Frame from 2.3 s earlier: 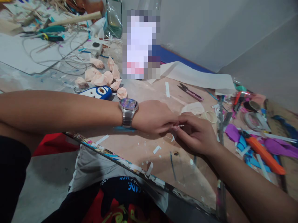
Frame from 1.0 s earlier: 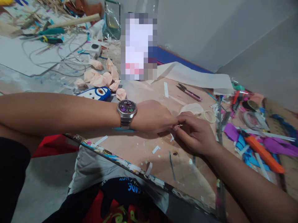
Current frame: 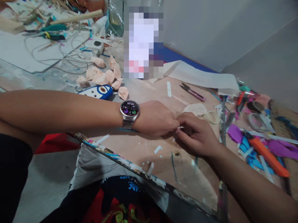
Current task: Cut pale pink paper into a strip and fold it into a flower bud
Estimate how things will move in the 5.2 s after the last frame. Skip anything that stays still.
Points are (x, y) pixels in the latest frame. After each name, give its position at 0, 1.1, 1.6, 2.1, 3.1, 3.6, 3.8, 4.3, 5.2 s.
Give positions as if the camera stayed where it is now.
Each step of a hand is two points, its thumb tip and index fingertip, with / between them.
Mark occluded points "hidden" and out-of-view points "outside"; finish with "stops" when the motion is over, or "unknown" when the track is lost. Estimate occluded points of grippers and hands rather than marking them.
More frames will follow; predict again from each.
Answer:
pale pink paper strip: (180, 128) (179, 129) (179, 129) (180, 129) (176, 126) (177, 124) stops
left hand: (171, 130)/(167, 127) (171, 132)/(166, 129) (171, 133)/(170, 128) (170, 132)/(172, 127) (174, 128)/(171, 128) (178, 127)/(174, 126) (177, 127)/(173, 127) (178, 127)/(172, 127) (180, 128)/(169, 129)

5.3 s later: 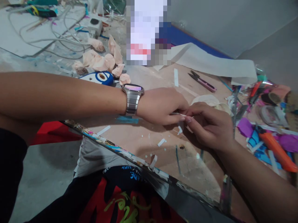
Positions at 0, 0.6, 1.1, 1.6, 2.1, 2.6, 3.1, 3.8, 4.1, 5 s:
pale pink paper strip: (183, 115) (183, 120) (181, 126) (183, 124) (183, 124) (182, 125) (182, 126) (183, 123) (182, 121) (182, 114)
left hand: (186, 120)/(174, 121) (180, 122)/(175, 120) (178, 122)/(175, 122) (177, 123)/(174, 121) (177, 123)/(176, 120) (177, 122)/(178, 119) (175, 122)/(180, 119) (175, 121)/(179, 120) (177, 121)/(179, 120) (190, 118)/(175, 124)
right hand: (183, 117)/(184, 119) (181, 121)/(180, 120) (179, 122)/(178, 121) (179, 123)/(179, 122) (179, 123)/(179, 122) (180, 123)/(180, 121) (180, 123)/(180, 122) (180, 123)/(179, 121) (180, 122)/(179, 121) (183, 117)/(187, 117)

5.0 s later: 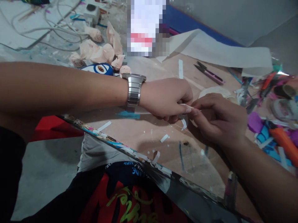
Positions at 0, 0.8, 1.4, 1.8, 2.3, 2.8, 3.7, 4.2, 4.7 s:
pale pink paper strip: (187, 108) (156, 116) (158, 115) (157, 112) (158, 114) (157, 113) (195, 110) (191, 109) (186, 107)
left hand: (197, 112)/(179, 119) (187, 117)/(184, 124) (188, 110)/(185, 122) (189, 112)/(184, 119) (187, 108)/(182, 120) (188, 110)/(184, 120) (193, 109)/(186, 112) (194, 111)/(183, 112) (192, 111)/(180, 114)

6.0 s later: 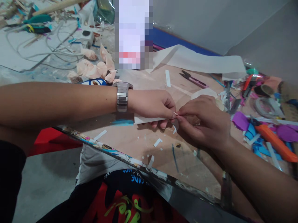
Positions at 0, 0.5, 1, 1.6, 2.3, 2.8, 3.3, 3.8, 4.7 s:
pale pink paper strip: (151, 120) (153, 117) (152, 118) (153, 119) (151, 119) (175, 114) (173, 115) (173, 116) (173, 118)
left hand: (175, 119)/(173, 128) (180, 120)/(174, 127) (175, 118)/(173, 128) (175, 119)/(172, 126) (174, 118)/(170, 122) (173, 118)/(170, 121) (171, 117)/(169, 122) (169, 118)/(169, 122) (169, 118)/(169, 121)
right hand: (176, 117)/(178, 116) (177, 118)/(178, 116) (175, 117)/(178, 116) (174, 117)/(178, 115) (175, 117)/(178, 115) (176, 116)/(178, 114) (172, 119)/(174, 117) (171, 119)/(174, 117) (170, 121)/(174, 118)

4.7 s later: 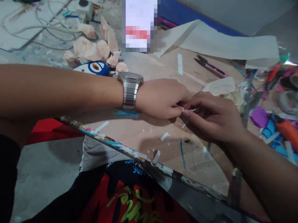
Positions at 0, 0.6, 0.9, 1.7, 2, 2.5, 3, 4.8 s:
left hand: (180, 111)/(178, 114) (182, 112)/(179, 113) (183, 111)/(179, 112) (182, 111)/(182, 113) (182, 111)/(181, 112) (183, 112)/(184, 111) (184, 110)/(185, 111) (184, 111)/(186, 108)

